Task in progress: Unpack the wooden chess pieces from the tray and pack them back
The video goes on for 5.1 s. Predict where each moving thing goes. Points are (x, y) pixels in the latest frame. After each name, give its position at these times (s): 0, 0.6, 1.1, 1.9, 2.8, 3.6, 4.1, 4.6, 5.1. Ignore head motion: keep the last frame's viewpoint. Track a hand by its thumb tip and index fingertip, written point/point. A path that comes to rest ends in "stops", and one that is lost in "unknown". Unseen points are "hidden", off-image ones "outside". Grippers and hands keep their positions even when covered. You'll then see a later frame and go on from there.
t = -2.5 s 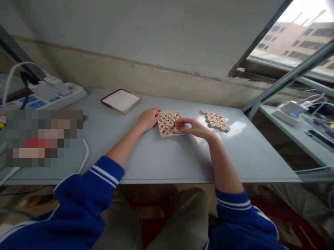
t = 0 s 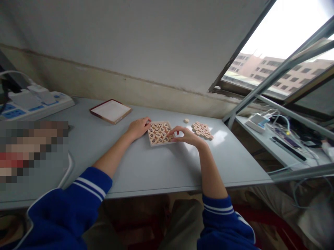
round wooden chess piece: (186, 120) (186, 120) (188, 120) (162, 123) (157, 124) (158, 125) (153, 125) stops
right hand: (173, 140)/(169, 135) (177, 128)/(173, 133) (186, 121)/(182, 120) (157, 127)/(157, 124) (158, 127)/(156, 122) (158, 127)/(158, 123) (178, 122)/(172, 111) (196, 127)/(193, 122) (187, 124)/(186, 123)

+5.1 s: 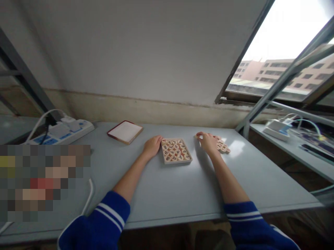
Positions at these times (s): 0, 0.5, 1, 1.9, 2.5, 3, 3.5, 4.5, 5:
round wooden chess piece: (197, 137) (176, 136) (171, 141) (170, 141) (170, 141) (170, 141) hidden hidden hidden
round wooden chess piece: hidden hidden hidden (205, 142) (201, 143) (188, 136) (186, 137) hidden hidden
left hand: (161, 136)/(162, 140) (161, 137)/(162, 141) (161, 137)/(162, 140) (161, 136)/(162, 141) (164, 146)/(160, 152) (164, 146)/(161, 151) stops
right hand: (198, 137)/(196, 136) (177, 139)/(177, 135) (171, 143)/(171, 139) (173, 140)/(174, 128) (201, 141)/(203, 141) (187, 137)/(188, 135) (184, 135)/(185, 138) (184, 137)/(183, 140) (209, 145)/(210, 140)

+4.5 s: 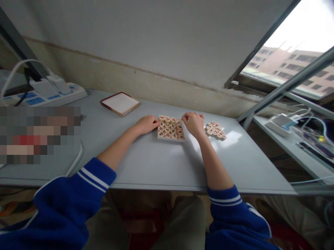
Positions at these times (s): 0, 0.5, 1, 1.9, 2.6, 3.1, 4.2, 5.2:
round wooden chess piece: hidden hidden hidden (209, 128) (196, 116) (180, 121) (180, 121) hidden
round wooden chess piece: hidden hidden hidden hidden hidden (210, 131) hidden (169, 121)
right hand: (183, 117)/(182, 121) (207, 130)/(210, 126) (208, 131)/(211, 128) (209, 130)/(210, 130) (194, 117)/(194, 114) (180, 124)/(179, 119) unknown

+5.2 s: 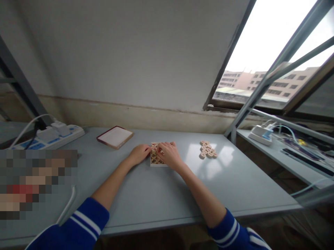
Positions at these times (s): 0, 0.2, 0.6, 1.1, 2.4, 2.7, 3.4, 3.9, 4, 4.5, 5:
round wooden chess piece: hidden hidden hidden hidden hidden hidden (205, 153) (205, 153) (205, 153) (199, 152) (194, 151)
left hand: (153, 148)/(151, 155) (153, 147)/(151, 154) (149, 141)/(148, 152) (129, 137)/(133, 145) (177, 161)/(178, 157) (143, 140)/(145, 142) (152, 149)/(148, 157) (152, 153)/(148, 163) (152, 153)/(148, 163) (154, 155)/(147, 167) (154, 156)/(148, 166)
right hand: (157, 151)/(158, 151) (157, 152)/(159, 152) (146, 164)/(146, 162) (106, 205)/(111, 196) (205, 154)/(206, 152) unknown

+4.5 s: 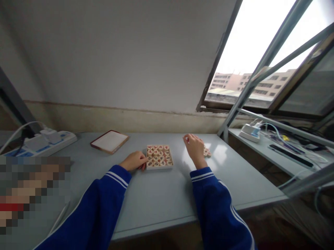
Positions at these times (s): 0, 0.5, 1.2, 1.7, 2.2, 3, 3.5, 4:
round wooden chess piece: (194, 152) (189, 151) (166, 150) hidden hidden hidden hidden hidden
round wooden chess piece: hidden hidden hidden hidden (194, 149) (169, 151) (167, 151) hidden
right hand: (184, 139)/(185, 139) (187, 150)/(189, 151) (163, 154)/(165, 151) (196, 148)/(196, 144) (195, 148)/(193, 147) (169, 154)/(169, 149) (174, 150)/(174, 147) (195, 150)/(196, 148)

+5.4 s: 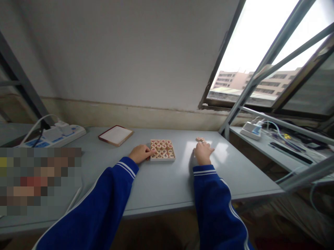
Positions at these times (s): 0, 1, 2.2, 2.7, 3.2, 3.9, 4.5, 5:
round wooden chess piece: (195, 151) (178, 143) (163, 147) hidden hidden hidden hidden hidden
round wooden chess piece: hidden (202, 151) (202, 151) (196, 150) (191, 148) (168, 147) hidden hidden
round wooden chess piece: hidden (209, 150) (209, 150) (209, 150) (209, 150) (209, 150) (202, 149) (197, 148)
left hand: (157, 151)/(148, 160) (152, 146)/(147, 157) stops
right hand: (198, 147)/(198, 146) (178, 143)/(176, 141) (163, 146)/(164, 151) (196, 150)/(196, 147) (192, 147)/(190, 147) (167, 152)/(165, 143) (206, 148)/(208, 145) (197, 145)/(197, 146)

